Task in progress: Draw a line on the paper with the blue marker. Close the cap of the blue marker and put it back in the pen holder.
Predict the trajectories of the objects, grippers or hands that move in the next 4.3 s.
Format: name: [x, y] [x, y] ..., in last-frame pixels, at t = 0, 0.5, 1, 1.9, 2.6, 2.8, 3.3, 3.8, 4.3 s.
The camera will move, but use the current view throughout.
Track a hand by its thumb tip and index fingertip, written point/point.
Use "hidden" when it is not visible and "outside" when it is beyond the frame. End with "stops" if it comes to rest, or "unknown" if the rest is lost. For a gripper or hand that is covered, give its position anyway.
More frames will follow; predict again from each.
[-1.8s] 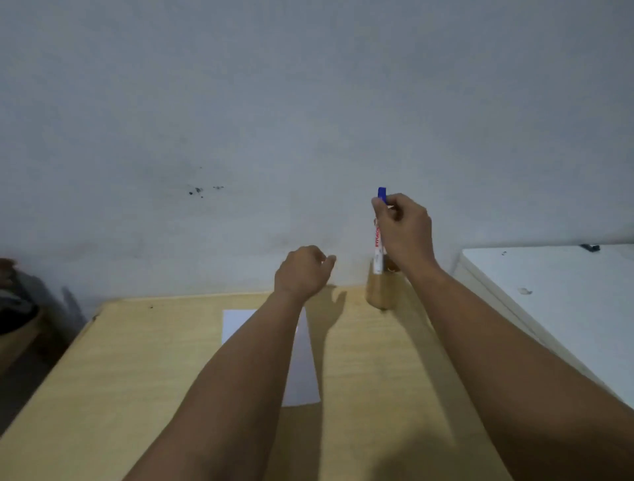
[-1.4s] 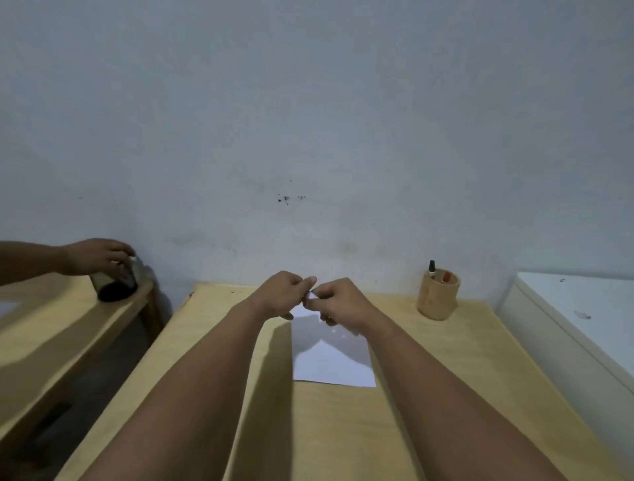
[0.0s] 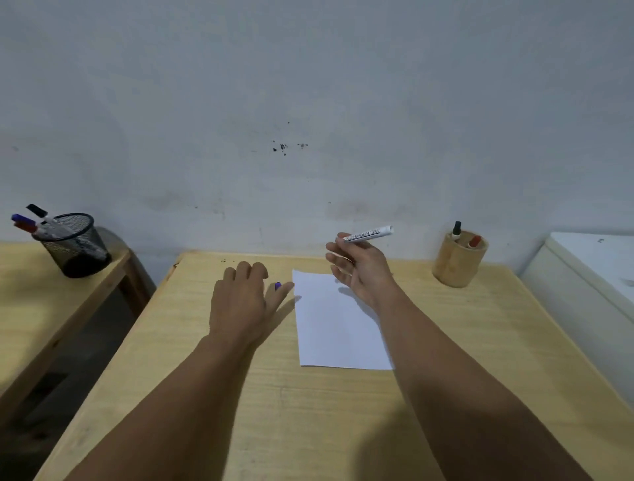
blue marker: [365, 236] [323, 252] [321, 261] [317, 261] [328, 266] [318, 283] [321, 269] [408, 212] [489, 218]
blue marker cap: [277, 286] [277, 286] [277, 286] [277, 286] [274, 277] [279, 261] [303, 255] [396, 192] [500, 189]
left hand: [292, 291]/[264, 285] [312, 356]/[295, 313] [312, 357]/[298, 308] [315, 359]/[297, 305] [274, 281]/[277, 279] [279, 260]/[278, 256] [301, 253]/[303, 255] [378, 189]/[381, 208] [474, 273]/[439, 239]
right hand: [337, 241]/[337, 240] [303, 246]/[304, 265] [304, 261]/[306, 274] [300, 264]/[303, 275] [331, 254]/[316, 245] [316, 280]/[313, 262] [319, 268]/[314, 263] [409, 216]/[407, 195] [490, 209]/[493, 201]

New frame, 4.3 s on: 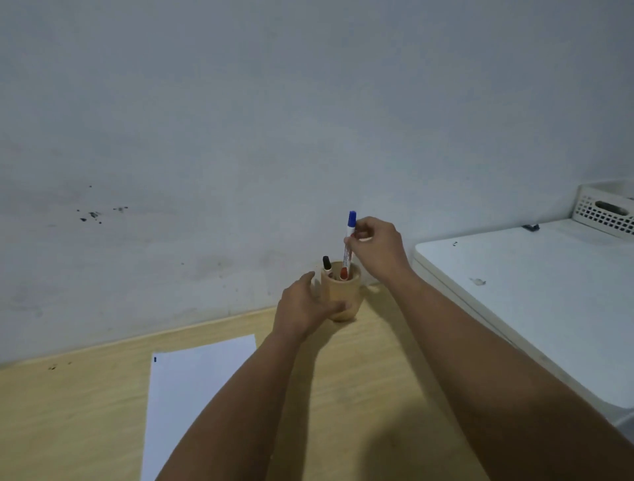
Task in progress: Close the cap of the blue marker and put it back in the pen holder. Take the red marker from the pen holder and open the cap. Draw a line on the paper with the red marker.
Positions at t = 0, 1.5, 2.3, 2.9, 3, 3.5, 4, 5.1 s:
blue marker: [349, 248] [330, 268] stops
blue marker cap: [352, 218] [324, 257] stops
red marker: [344, 275] [236, 304] [225, 329] [234, 298] [233, 311] [180, 330] [183, 339] [179, 340]
red marker cap: [344, 273] [219, 296] outside [21, 378] [37, 384] [107, 408] stops
left hand: [348, 307]/[315, 276] [205, 268]/[212, 310] outside [135, 394]/[102, 416] [134, 390]/[90, 412] [156, 478]/[140, 436] [152, 479]/[135, 419] outside/[137, 421]
right hand: [349, 239]/[351, 230] [234, 300]/[232, 308] [221, 331]/[222, 350] [207, 309]/[206, 310] [209, 299]/[203, 316] [152, 330]/[157, 342] [168, 343]/[167, 360] [161, 351]/[167, 363]

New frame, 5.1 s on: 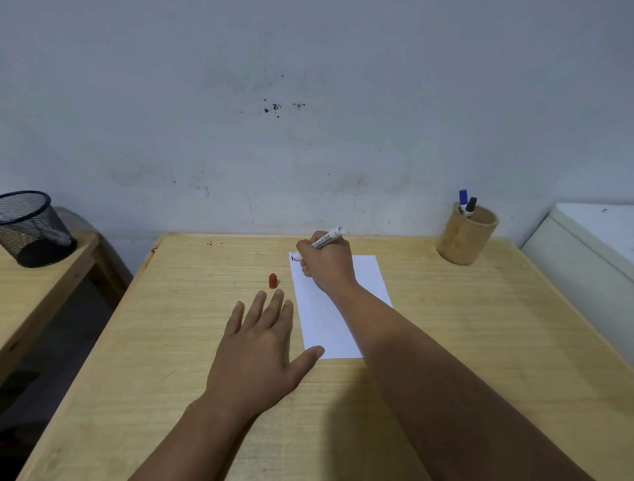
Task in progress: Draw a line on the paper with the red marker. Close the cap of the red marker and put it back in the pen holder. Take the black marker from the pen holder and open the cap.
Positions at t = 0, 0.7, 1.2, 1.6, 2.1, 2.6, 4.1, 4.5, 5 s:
red marker: [323, 242] [339, 219] [331, 253] [362, 243] [481, 198] [492, 199] [485, 212] stops
red marker cap: [272, 281] [272, 280] [298, 230] [343, 227] [471, 179] [502, 178] [490, 198] stops
black marker: [468, 212] [468, 212] [468, 212] [468, 212] [468, 212] [468, 212] [356, 208] [333, 230] [410, 244]
black marker cap: [471, 204] [471, 204] [471, 204] [471, 204] [471, 204] [471, 204] [346, 202] [320, 224] [249, 222]
left hand: [319, 346]/[290, 298] [280, 283]/[276, 265] [291, 226]/[295, 225] [337, 220]/[344, 224] [464, 194]/[456, 178] [482, 240]/[452, 207] [351, 175]/[347, 215] [322, 199]/[326, 237] [247, 200]/[246, 228]
right hand: [304, 249]/[310, 259] [356, 218]/[341, 197] [334, 259]/[327, 245] [367, 250]/[356, 236] [481, 206]/[477, 195] [492, 198]/[495, 192] [349, 218]/[347, 221] [326, 231]/[332, 250] [409, 247]/[408, 262]

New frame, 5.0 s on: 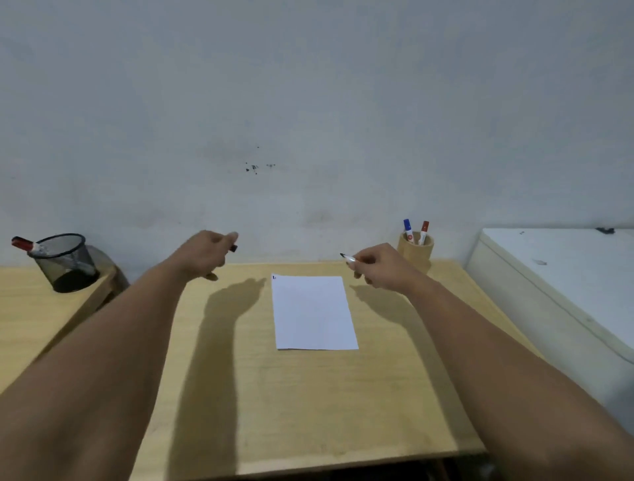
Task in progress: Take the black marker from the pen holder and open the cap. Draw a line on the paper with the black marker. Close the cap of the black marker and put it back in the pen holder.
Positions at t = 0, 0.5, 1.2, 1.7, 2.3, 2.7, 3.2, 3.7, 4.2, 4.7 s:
black marker: [355, 261] [347, 262] [295, 252] [297, 263] [294, 263] [295, 262] [297, 262] [296, 263] [306, 237] [314, 251]
black marker cap: [233, 248] [240, 267] [249, 292] stops
left hand: [232, 232]/[231, 253] [264, 289]/[242, 302] [286, 339]/[262, 319] [285, 338]/[256, 302] [286, 338]/[256, 304] [286, 339]/[257, 303] [286, 338]/[257, 303] [286, 338]/[257, 303] [283, 327]/[259, 321] [247, 293]/[253, 291]
right hand: [355, 263]/[356, 275] [340, 252]/[338, 242] [276, 248]/[279, 258] [284, 267]/[286, 276] [281, 267]/[287, 277] [282, 269]/[286, 277] [285, 267]/[287, 277] [282, 270]/[287, 278] [280, 233]/[289, 247] [314, 265]/[295, 245]

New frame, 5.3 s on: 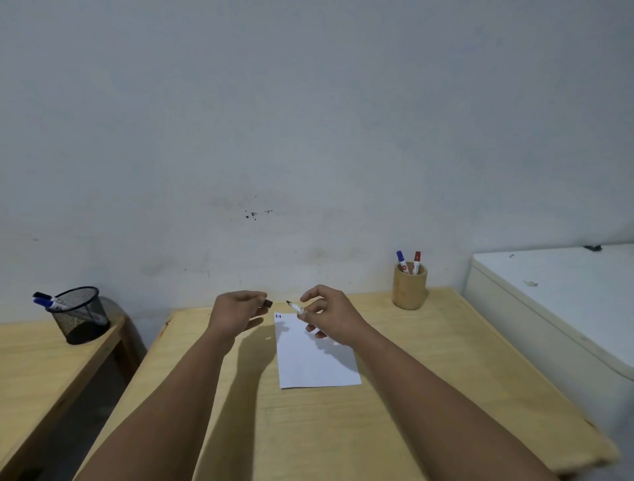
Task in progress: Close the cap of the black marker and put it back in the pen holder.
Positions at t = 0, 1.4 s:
black marker: [306, 315] [426, 241]
black marker cap: [267, 303] [434, 213]
left hand: [261, 300]/[266, 300] [411, 293]/[381, 264]
right hand: [301, 315]/[303, 305] [428, 224]/[431, 222]

